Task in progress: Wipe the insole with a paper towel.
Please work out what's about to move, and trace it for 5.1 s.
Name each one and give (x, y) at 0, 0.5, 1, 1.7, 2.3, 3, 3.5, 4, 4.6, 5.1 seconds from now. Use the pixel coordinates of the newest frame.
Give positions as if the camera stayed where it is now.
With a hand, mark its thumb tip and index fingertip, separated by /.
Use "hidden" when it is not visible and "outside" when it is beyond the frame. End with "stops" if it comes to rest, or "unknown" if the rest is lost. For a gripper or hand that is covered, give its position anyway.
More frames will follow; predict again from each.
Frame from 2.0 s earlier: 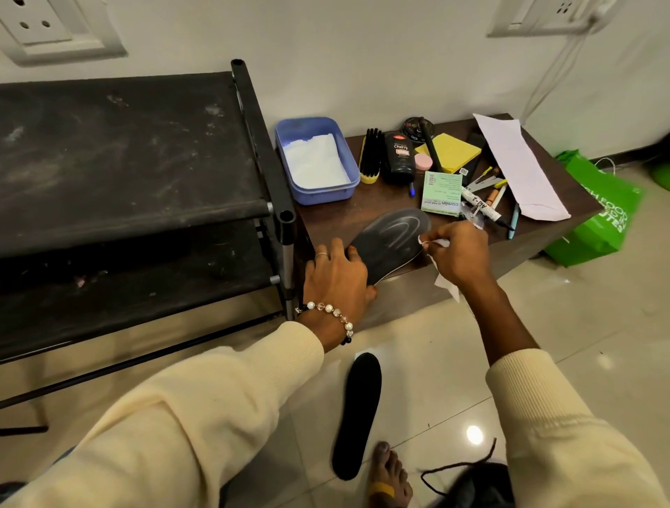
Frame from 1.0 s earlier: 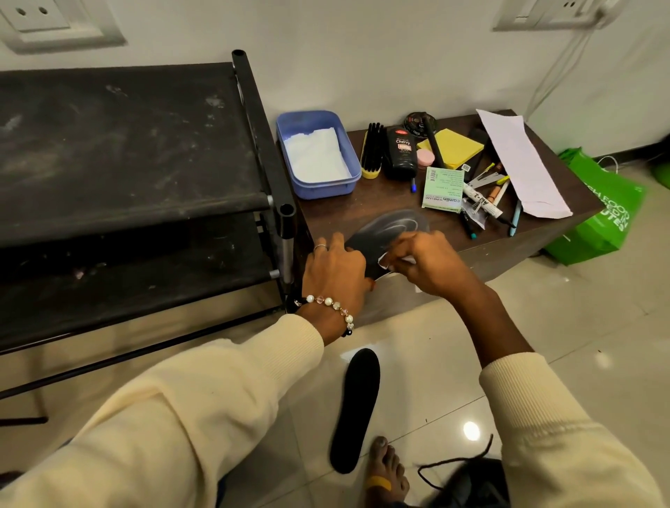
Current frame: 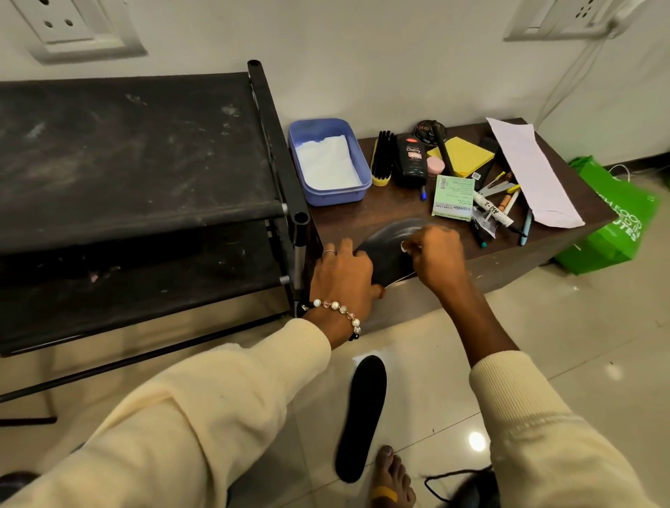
white paper towel: (404, 247) (398, 248) (396, 242) (393, 233) hidden hidden (400, 237) (417, 252) (392, 263) (420, 260)
right hand: (412, 249)/(405, 244) (405, 245)/(400, 242) (380, 244)/(373, 240) (402, 234)/(400, 225) (396, 235)/(392, 228) (395, 239)/(387, 229) (410, 242)/(404, 233) (423, 253)/(416, 248) (402, 263)/(390, 259) (430, 258)/(419, 252)

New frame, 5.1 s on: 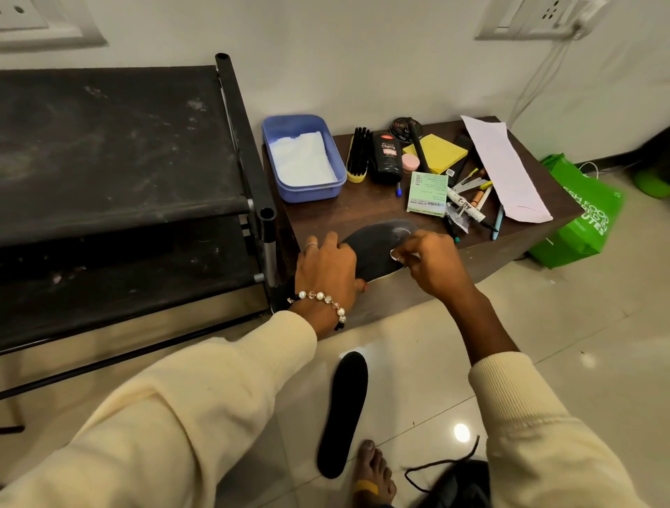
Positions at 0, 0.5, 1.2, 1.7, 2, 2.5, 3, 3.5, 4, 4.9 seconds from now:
white paper towel: (395, 256) (396, 246) (413, 235) (411, 232) (388, 233) (398, 226) (409, 227) (412, 227) (358, 230) (381, 224)
right hand: (405, 254)/(394, 248) (404, 247)/(396, 242) (422, 237)/(415, 236) (421, 234)/(415, 231) (398, 231)/(393, 227) (410, 229)/(405, 225) (419, 230)/(417, 227) (420, 229)/(416, 224) (377, 229)/(362, 225) (392, 229)/(382, 216)

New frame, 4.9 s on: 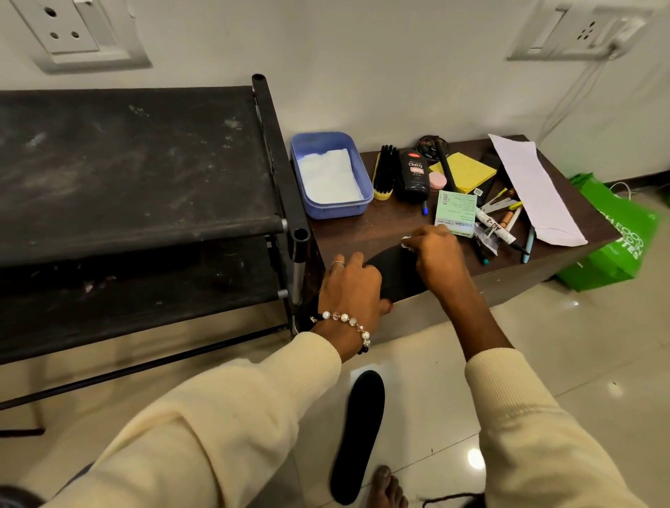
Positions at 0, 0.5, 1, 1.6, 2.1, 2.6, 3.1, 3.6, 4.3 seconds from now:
black insole with faint chalk marks: (387, 277) (384, 281) (381, 278) (378, 283) (376, 393) (320, 426) (328, 411) (323, 404) (323, 404)
white paper towel: (406, 243) (373, 261) (405, 267) (394, 321) (401, 480) (344, 502) (335, 499) (329, 468) outside
left hand: (391, 299)/(369, 279) (392, 302)/(369, 276) (381, 321)/(365, 278) (374, 329)/(360, 264) (380, 461)/(344, 387) (293, 454)/(301, 421) (311, 444)/(304, 418) (295, 413)/(297, 399) outside
right hand: (419, 249)/(407, 235) (389, 274)/(372, 257) (414, 272)/(402, 259) (400, 319)/(387, 313) (389, 429)/(387, 437) (343, 451)/(336, 448) (334, 454)/(337, 448) (323, 426)/(333, 428) outside

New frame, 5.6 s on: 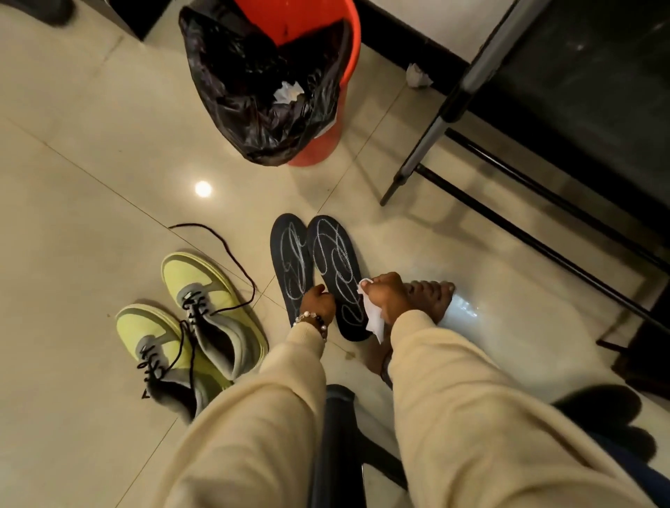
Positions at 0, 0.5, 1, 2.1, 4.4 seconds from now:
white paper towel: (372, 311) (424, 310) hidden outside outside
black insole with white scribbles: (339, 277) (360, 270) hidden outside outside
right hand: (362, 284)/(368, 290) (399, 278)/(411, 276) unknown

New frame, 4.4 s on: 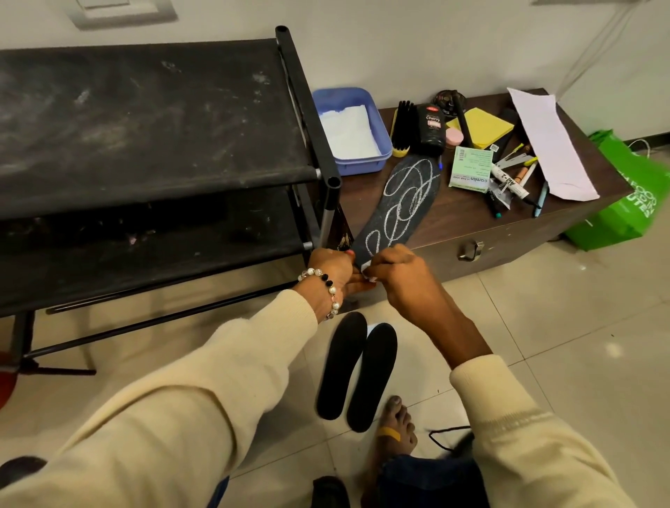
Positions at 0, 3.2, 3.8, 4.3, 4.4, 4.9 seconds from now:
white paper towel: (367, 271) hidden (365, 256) (364, 257) (378, 265) (369, 250)
left hand: (353, 256)/(360, 260) (357, 259)/(360, 261) (359, 268)/(362, 263) (363, 267)/(360, 261) (363, 270)/(359, 262) (361, 259)/(362, 267)

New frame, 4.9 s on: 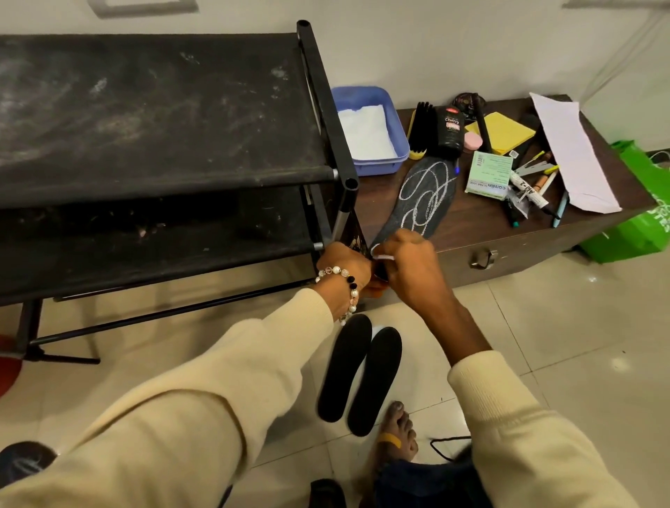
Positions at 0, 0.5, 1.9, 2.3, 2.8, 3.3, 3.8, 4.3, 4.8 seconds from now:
white paper towel: (381, 255) (386, 256) (379, 254) (402, 255) (410, 255) (412, 246) (385, 239) (387, 233) (379, 238)
left hand: (373, 263)/(374, 271) (379, 267)/(373, 270) (375, 268)/(371, 269) (376, 259)/(361, 262) (407, 281)/(370, 238) (408, 283)/(370, 243) (387, 264)/(367, 237) (395, 275)/(365, 241) (384, 267)/(364, 242)
right hand: (384, 254)/(374, 244) (396, 257)/(383, 247) (397, 245)/(388, 234) (409, 255)/(396, 243) (416, 256)/(403, 245) (420, 247)/(410, 239) (390, 243)/(385, 236) (404, 237)/(391, 234) (389, 249)/(378, 244)

